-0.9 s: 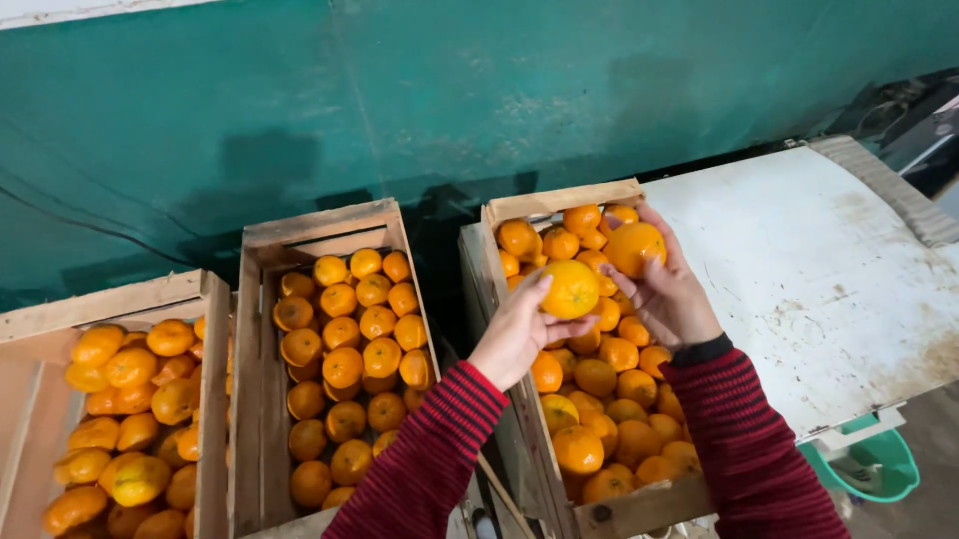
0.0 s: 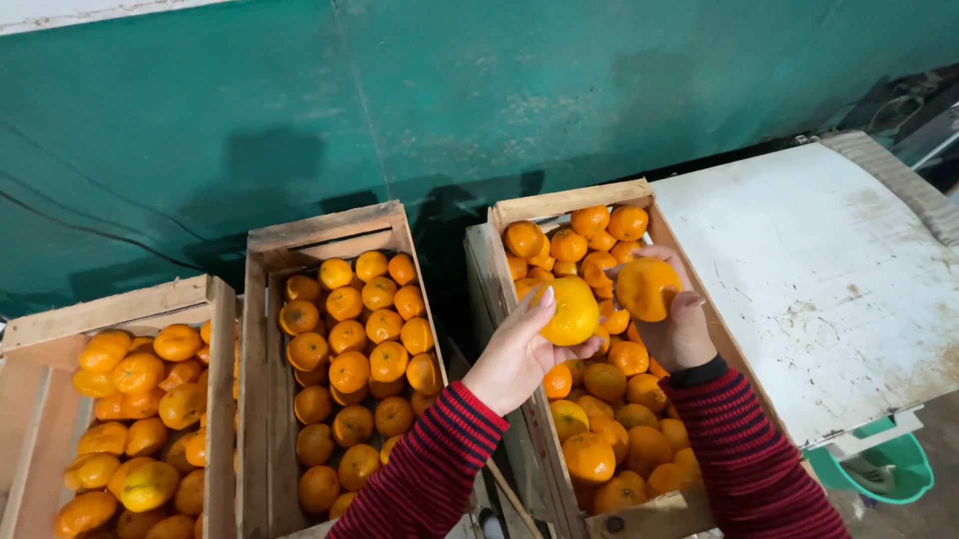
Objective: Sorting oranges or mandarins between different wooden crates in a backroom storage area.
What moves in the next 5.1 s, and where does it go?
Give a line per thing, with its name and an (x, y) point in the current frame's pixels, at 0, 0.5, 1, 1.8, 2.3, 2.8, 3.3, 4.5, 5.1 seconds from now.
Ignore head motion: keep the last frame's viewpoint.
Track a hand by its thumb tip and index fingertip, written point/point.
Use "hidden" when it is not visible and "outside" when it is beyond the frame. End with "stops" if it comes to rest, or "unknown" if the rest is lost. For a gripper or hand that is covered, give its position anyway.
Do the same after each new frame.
yellowish mandarin: (568, 310) (551, 308) (546, 320) (281, 368) hidden hidden hidden hidden hidden
orange mandarin: (647, 287) (639, 289) (624, 279) (323, 367) (315, 363) (359, 372) (408, 377) (409, 400) (409, 400)
left hand: (544, 297)/(573, 292) (560, 312)/(559, 281) (523, 284)/(558, 288) (305, 395)/(264, 352) (304, 377)/(305, 370) (312, 379)/(310, 374) (308, 375)/(301, 367) (301, 375)/(297, 365) (289, 373)/(287, 359)
right hand: (698, 300)/(636, 258) (701, 255)/(627, 247) (677, 248)/(601, 255) (331, 399)/(301, 351) (324, 385)/(299, 344) (371, 392)/(341, 353) (423, 433)/(412, 421) (412, 367)/(397, 333) (589, 318)/(591, 286)

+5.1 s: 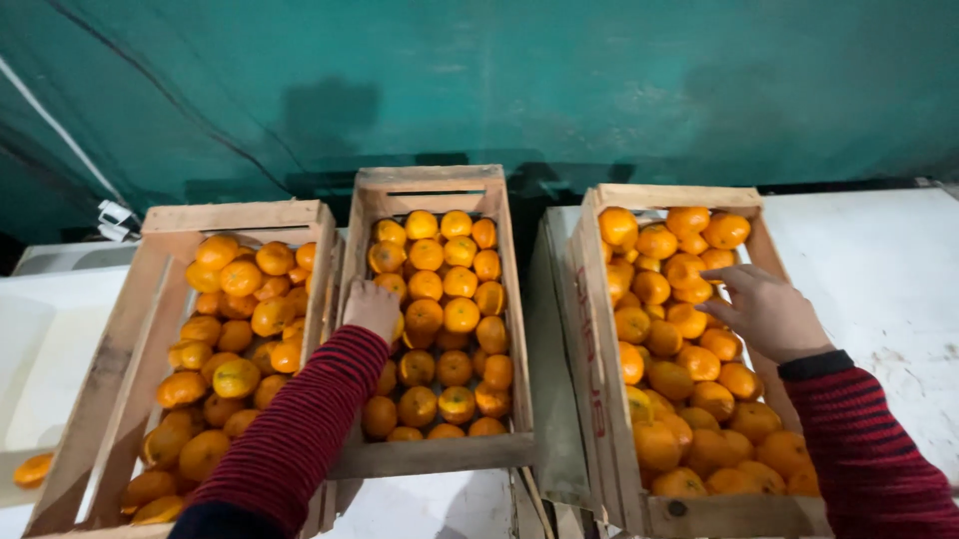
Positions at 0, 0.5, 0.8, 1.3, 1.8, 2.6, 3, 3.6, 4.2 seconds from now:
orange mandarin: hidden hidden hidden (696, 311) (716, 283) (700, 269) (700, 274) (552, 315) (546, 299)
orange mandarin: hidden hidden hidden hidden (738, 310) (745, 284) (761, 278) (669, 285) (750, 264)
left hand: (388, 309)/(386, 297) (654, 296)/(644, 280) (708, 335)/(699, 306) (687, 324)/(696, 287) (736, 314)/(722, 254) (726, 288)/(707, 247) (711, 298)/(701, 241) (572, 345)/(565, 293) (568, 328)/(560, 274)
right hand: (703, 308)/(709, 278) (724, 324)/(735, 303) (720, 334)/(734, 331) (710, 323)/(737, 315) (749, 276)/(715, 280) (743, 293)/(749, 271) (790, 264)/(757, 250) (667, 277)/(656, 266) (753, 274)/(741, 234)

